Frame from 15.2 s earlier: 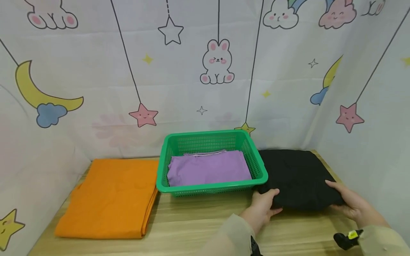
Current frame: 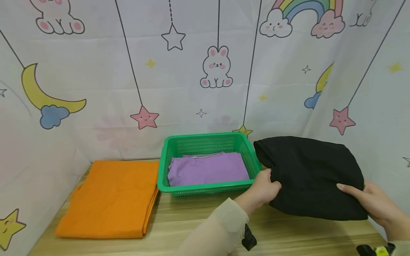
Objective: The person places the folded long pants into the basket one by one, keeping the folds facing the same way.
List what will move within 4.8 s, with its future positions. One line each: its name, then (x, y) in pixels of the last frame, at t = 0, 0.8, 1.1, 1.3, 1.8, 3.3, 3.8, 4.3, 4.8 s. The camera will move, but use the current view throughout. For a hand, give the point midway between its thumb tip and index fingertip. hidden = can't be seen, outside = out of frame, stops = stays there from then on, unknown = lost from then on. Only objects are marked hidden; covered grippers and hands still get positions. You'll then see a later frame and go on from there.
folded black pants: (312, 176) (308, 175) (306, 174) (305, 174) (301, 172) (292, 171) (288, 170) (285, 170) (281, 169)
left hand: (275, 176) (266, 173) (265, 173) (264, 172) (262, 171) (255, 170) (254, 171) (250, 169) (247, 168)

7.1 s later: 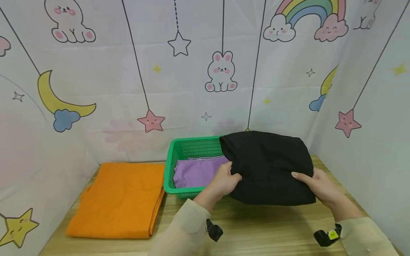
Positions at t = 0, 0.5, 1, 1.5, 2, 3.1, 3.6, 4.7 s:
folded black pants: (269, 168) (265, 168) (260, 167) (255, 166) (247, 165) (234, 163) (230, 162) (219, 161)
left hand: (236, 167) (233, 167) (229, 167) (225, 166) (217, 165) (207, 164) (202, 164) (193, 162)
right hand: (286, 173) (282, 172) (277, 172) (271, 169) (263, 167) (251, 166) (246, 164) (235, 160)

